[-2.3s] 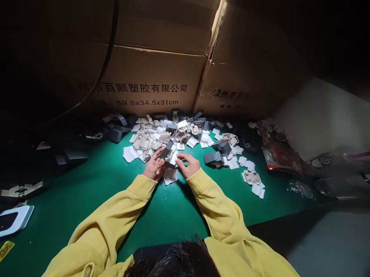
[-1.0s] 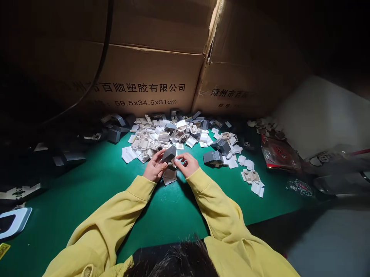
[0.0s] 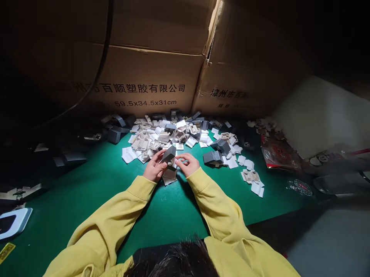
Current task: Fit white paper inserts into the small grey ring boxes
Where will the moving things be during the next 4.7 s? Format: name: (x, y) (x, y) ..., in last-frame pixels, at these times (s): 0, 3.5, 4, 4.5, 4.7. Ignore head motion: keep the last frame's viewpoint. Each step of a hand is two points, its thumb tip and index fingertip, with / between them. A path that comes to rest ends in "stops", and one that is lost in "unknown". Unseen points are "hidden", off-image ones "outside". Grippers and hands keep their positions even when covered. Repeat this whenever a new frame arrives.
right hand: (175, 161)/(174, 159) (171, 164)/(173, 155) (171, 167)/(170, 163) (170, 167)/(168, 163) (169, 166)/(167, 163)

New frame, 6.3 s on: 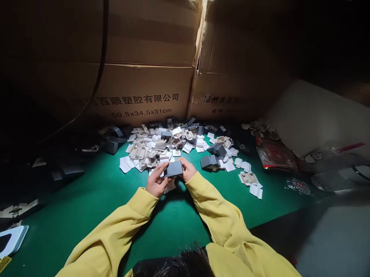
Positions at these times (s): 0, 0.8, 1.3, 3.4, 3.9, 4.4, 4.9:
grey ring box: (174, 168) (211, 147) (117, 143) (90, 163) stops
grey ring box: (113, 132) (113, 132) (113, 132) (113, 132) (129, 143) (144, 153) (159, 164)
left hand: (172, 178)/(171, 164) (213, 150)/(216, 140) (119, 149)/(109, 140) (148, 170)/(151, 163) unknown
right hand: (172, 169)/(174, 169) (227, 150)/(224, 150) (207, 153)/(204, 150) (179, 162)/(176, 162) (179, 162)/(175, 163) (169, 174)/(168, 161) (168, 173)/(166, 167)

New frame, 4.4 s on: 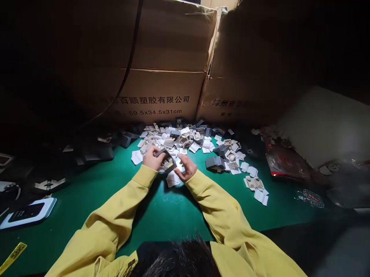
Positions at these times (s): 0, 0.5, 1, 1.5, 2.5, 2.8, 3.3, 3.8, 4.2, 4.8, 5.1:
grey ring box: (152, 148) (166, 159) (166, 162) (168, 163) (175, 167) (177, 166) (177, 168) (177, 169) (177, 169) (169, 162) (170, 163)
white paper insert: hidden hidden (176, 167) (177, 167) (176, 170) (176, 171) (175, 173) (175, 174) (172, 169) (169, 163) (169, 165)
right hand: (174, 169)/(174, 156) (173, 169)/(172, 163) (173, 175)/(173, 176) (177, 169)/(177, 169) (175, 169)/(174, 169) (173, 170)/(176, 171) (175, 171)/(176, 172) (173, 173)/(178, 174) (173, 173)/(177, 173) (190, 152)/(188, 149) (184, 153)/(183, 152)

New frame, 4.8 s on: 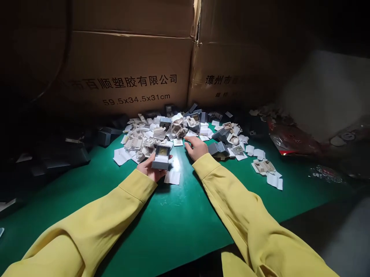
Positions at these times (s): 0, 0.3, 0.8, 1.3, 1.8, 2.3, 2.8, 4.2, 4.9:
grey ring box: (162, 157) (163, 158) (159, 159) (158, 161) (176, 159) (177, 160) (177, 163) (131, 158) (136, 162)
white paper insert: (161, 158) (162, 160) (158, 162) (158, 162) (176, 160) (176, 162) (176, 165) hidden (136, 166)
white paper insert: (178, 142) (177, 143) (186, 150) (181, 154) (180, 147) (176, 152) (176, 154) (128, 150) (136, 155)
white paper insert: (172, 178) (172, 178) (172, 178) (172, 178) (172, 178) (172, 178) (172, 178) (157, 162) (161, 156)
left hand: (157, 154)/(166, 148) (157, 154)/(166, 150) (153, 153)/(162, 147) (156, 154)/(163, 150) (172, 153)/(177, 149) (173, 156)/(177, 149) (172, 159)/(178, 152) (126, 152)/(140, 147) (128, 151)/(147, 157)
right hand: (185, 141)/(182, 139) (179, 144)/(178, 144) (188, 151)/(189, 144) (183, 154)/(182, 149) (183, 146)/(181, 147) (179, 154)/(174, 153) (181, 154)/(177, 148) (163, 162)/(162, 159) (164, 153)/(162, 150)

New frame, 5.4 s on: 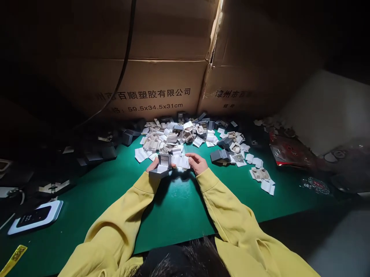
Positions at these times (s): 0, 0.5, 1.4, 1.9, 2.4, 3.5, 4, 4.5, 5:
grey ring box: (162, 165) (158, 164) (161, 168) (163, 168) (166, 169) (164, 166) (170, 161) (174, 163) (174, 163)
white paper insert: (162, 168) (158, 165) (163, 170) (164, 170) (166, 171) hidden (171, 165) hidden hidden
right hand: (187, 158)/(184, 157) (184, 159)/(183, 158) (177, 173)/(175, 160) (177, 174)/(175, 159) (178, 172)/(174, 162) (177, 172)/(175, 161) (184, 162)/(184, 154) (177, 168)/(178, 159) (176, 170)/(176, 162)

